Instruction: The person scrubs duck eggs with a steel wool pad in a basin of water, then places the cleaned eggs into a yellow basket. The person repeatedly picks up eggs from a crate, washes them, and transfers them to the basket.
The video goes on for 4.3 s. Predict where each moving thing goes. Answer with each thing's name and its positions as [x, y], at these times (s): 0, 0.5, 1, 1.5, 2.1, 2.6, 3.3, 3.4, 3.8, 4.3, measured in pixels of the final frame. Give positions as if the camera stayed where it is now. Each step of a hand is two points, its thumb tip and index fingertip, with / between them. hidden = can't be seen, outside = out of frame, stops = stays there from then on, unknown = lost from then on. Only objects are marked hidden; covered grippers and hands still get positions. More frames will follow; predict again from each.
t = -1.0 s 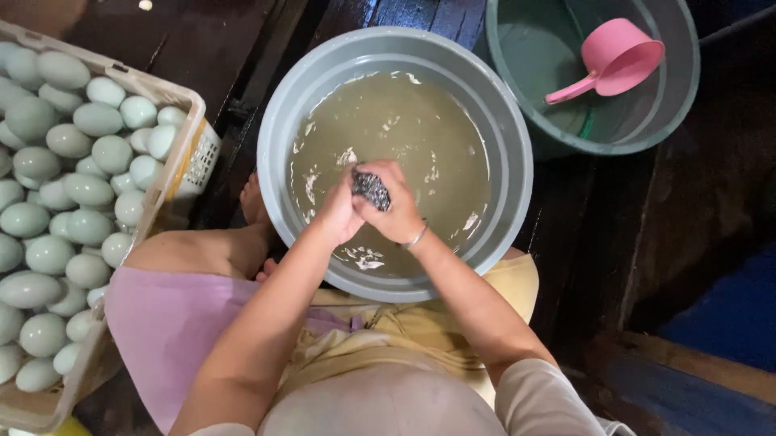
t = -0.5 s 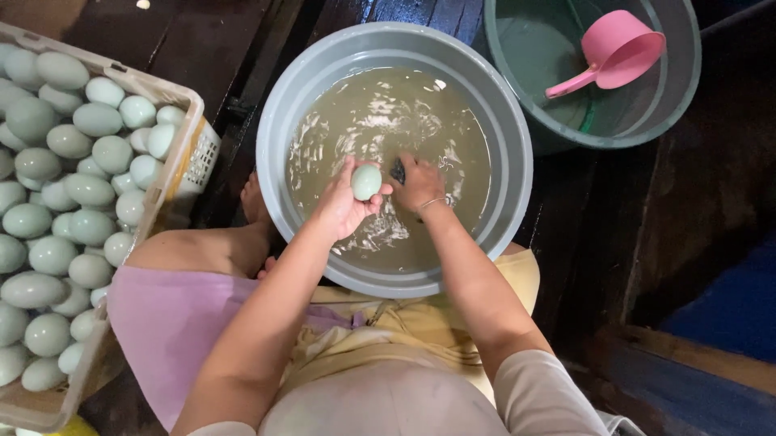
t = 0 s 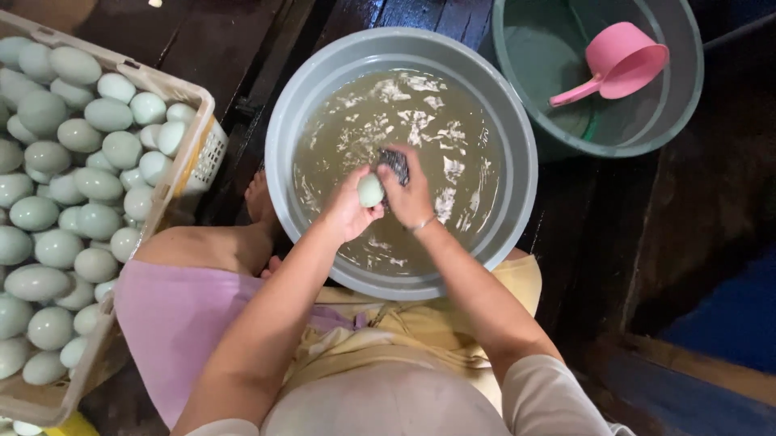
steel wool pad: [394, 166] [369, 185] [387, 171] [390, 166] [392, 164] [394, 162] [394, 167] [384, 177] [398, 181] [394, 165]
left hand: [366, 161]/[381, 171] [361, 160]/[371, 173] [356, 162]/[369, 176] [357, 157]/[371, 175] [364, 231]/[361, 214] [368, 166]/[379, 175] [365, 161]/[366, 171] [362, 159]/[365, 171] [347, 154]/[368, 167] [361, 162]/[364, 169]
right hand: [381, 165]/[387, 143] [352, 192]/[361, 161] [371, 175]/[384, 146] [377, 170]/[387, 147] [388, 202]/[388, 177] [378, 165]/[391, 147] [382, 170]/[392, 148] [367, 186]/[380, 157] [393, 193]/[400, 175] [375, 168]/[389, 148]

